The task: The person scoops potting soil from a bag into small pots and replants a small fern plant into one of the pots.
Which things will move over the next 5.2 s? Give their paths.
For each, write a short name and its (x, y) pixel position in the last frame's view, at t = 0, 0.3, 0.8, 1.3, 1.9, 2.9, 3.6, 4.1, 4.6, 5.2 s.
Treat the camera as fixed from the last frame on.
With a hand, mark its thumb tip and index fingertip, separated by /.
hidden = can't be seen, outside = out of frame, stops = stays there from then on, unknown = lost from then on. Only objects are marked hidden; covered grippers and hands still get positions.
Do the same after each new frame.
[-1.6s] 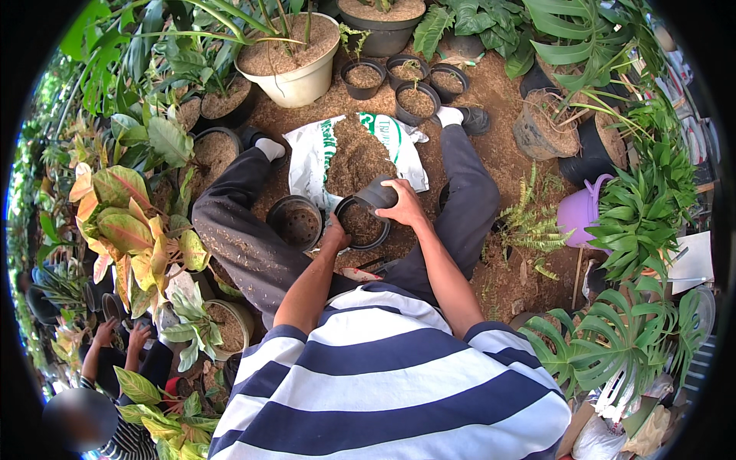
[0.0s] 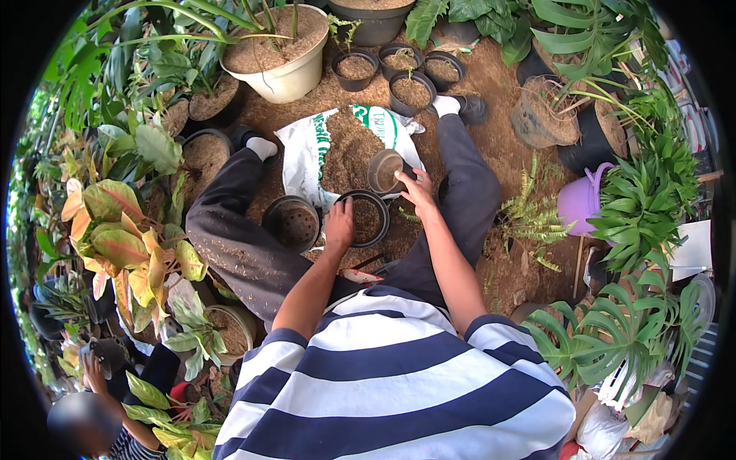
left hand: (348, 221)/(348, 199) (352, 237)/(360, 216) (356, 236)/(365, 219) (354, 239)/(359, 226) (352, 234)/(356, 225) (349, 239)/(355, 225) (350, 240)/(355, 221) (354, 245)/(356, 229) (356, 243)/(356, 229) (351, 219)/(352, 205)
right hand: (398, 174)/(414, 171) (398, 173)/(412, 174) (383, 167)/(398, 170) (385, 173)/(396, 180) (387, 180)/(403, 174) (368, 235)/(358, 218) (365, 236)/(354, 215) (366, 240)/(356, 223) (364, 239)/(357, 225) (356, 196)/(357, 186)

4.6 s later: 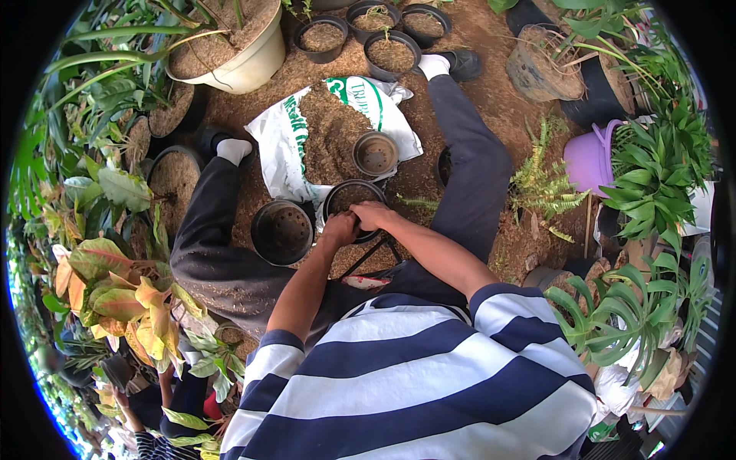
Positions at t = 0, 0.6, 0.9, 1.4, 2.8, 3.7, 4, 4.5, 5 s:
small fern plant with stringy roots: hidden hidden hidden (506, 193) (471, 167) (495, 168) (497, 167) (505, 167) (508, 158)
left hand: (356, 230)/(354, 214) (347, 207)/(345, 191) (354, 182)/(350, 177) (422, 113)/(420, 113) (465, 160)/(473, 149) (492, 176)/(490, 147) (488, 182)/(490, 151) (479, 180)/(483, 159) (504, 164)/(500, 150)
right hand: (364, 225)/(354, 210) (348, 184)/(347, 172) (354, 149)/(358, 139) (466, 106)/(471, 97) (470, 172)/(473, 165) (499, 170)/(501, 169) (503, 169)/(506, 168) (512, 169)/(515, 168) (515, 167)/(518, 163)

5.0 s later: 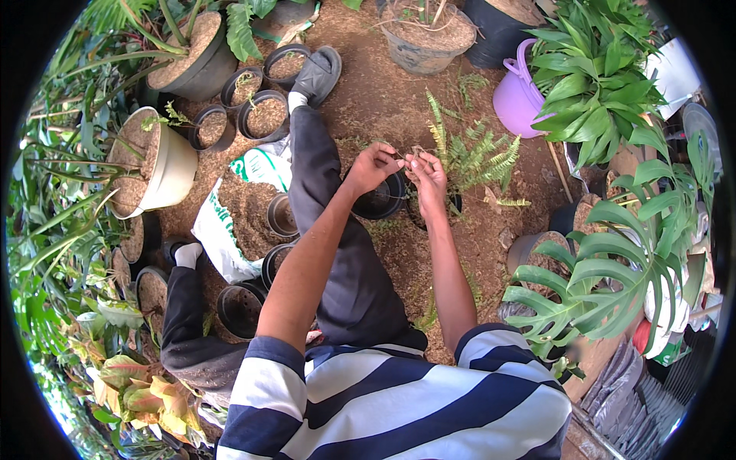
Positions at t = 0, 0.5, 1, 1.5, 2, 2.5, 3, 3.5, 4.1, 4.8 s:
small fern plant with stringy roots: (401, 158) (395, 160) (393, 161) (404, 164) (401, 165) (385, 151) stops
left hand: (401, 165)/(396, 151) (398, 165)/(397, 161) (392, 156)/(388, 158) (390, 149)/(385, 143) (398, 163)/(397, 163) (380, 148)/(378, 151) stops
right hand: (416, 161)/(420, 155) (400, 166)/(404, 157) (403, 171)/(406, 162) (413, 172)/(414, 166) (408, 174)/(409, 166) (372, 192)/(377, 173) (371, 201)/(373, 192) (381, 203)/(386, 198) (364, 191)/(367, 188) (412, 173)/(410, 164)

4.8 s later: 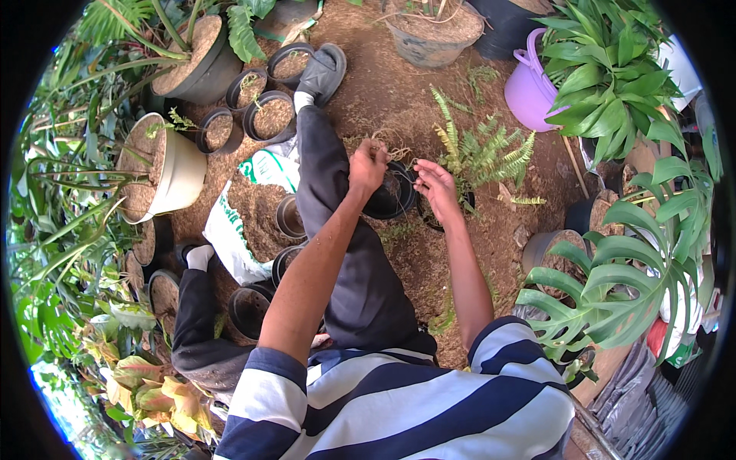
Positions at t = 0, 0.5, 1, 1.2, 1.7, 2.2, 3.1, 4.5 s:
small fern plant with stringy roots: (389, 148) (388, 150) (391, 147) (391, 147) (397, 147) (407, 151) (412, 155) (295, 255)
left hand: (384, 148)/(383, 149) (382, 150)/(381, 149) (385, 149)/(383, 151) (386, 149)/(385, 148) (392, 149)/(391, 150) (397, 150)/(400, 154) (407, 151)/(404, 162) (293, 267)/(280, 257)
right hand: (422, 171)/(419, 162) (423, 168)/(418, 160) (424, 170)/(421, 163) (433, 163)/(430, 153) (427, 156)/(432, 135) (420, 163)/(431, 142) (431, 152)/(435, 143) (295, 239)/(295, 234)

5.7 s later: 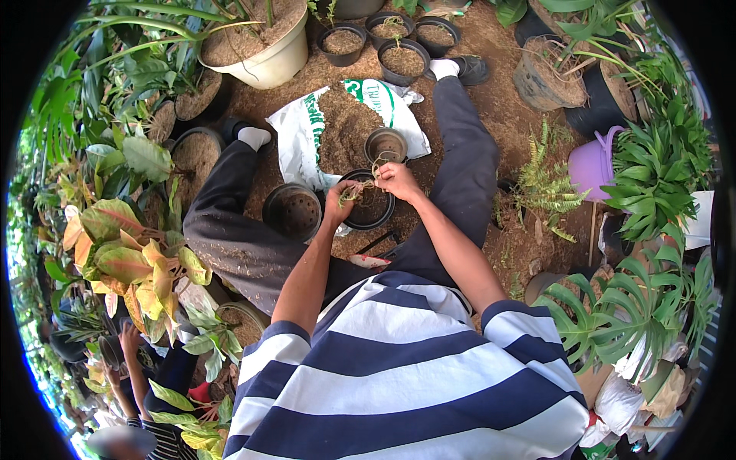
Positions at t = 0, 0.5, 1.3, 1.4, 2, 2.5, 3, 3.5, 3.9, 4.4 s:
left hand: (360, 186)/(361, 187) (357, 186)/(360, 187) (355, 189)/(357, 186) (355, 189)/(357, 186) (355, 204)/(355, 196) (358, 197)/(357, 199) (353, 201)/(351, 199) (354, 203)/(349, 201) (357, 205)/(352, 205) (359, 206)/(353, 205)
right hand: (375, 181)/(377, 173) (376, 178)/(380, 172) (375, 178)/(378, 173) (375, 179)/(378, 173) (375, 192)/(373, 186) (366, 207)/(367, 201) (375, 208)/(376, 205) (374, 202)/(367, 183) (377, 205)/(367, 193) (374, 211)/(371, 200)

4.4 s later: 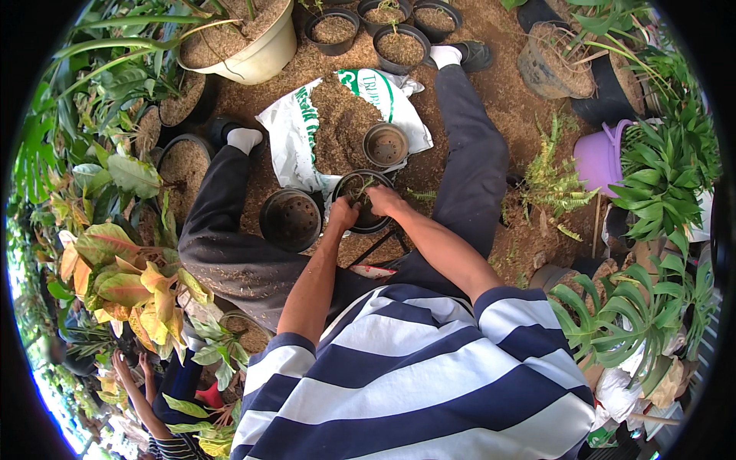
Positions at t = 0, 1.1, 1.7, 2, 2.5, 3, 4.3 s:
right hand: (376, 210)/(372, 198) (370, 192)/(367, 185) (372, 197)/(364, 191) (372, 190)/(363, 182) (373, 194)/(369, 189) (374, 198)/(371, 196) (369, 191)/(375, 181)

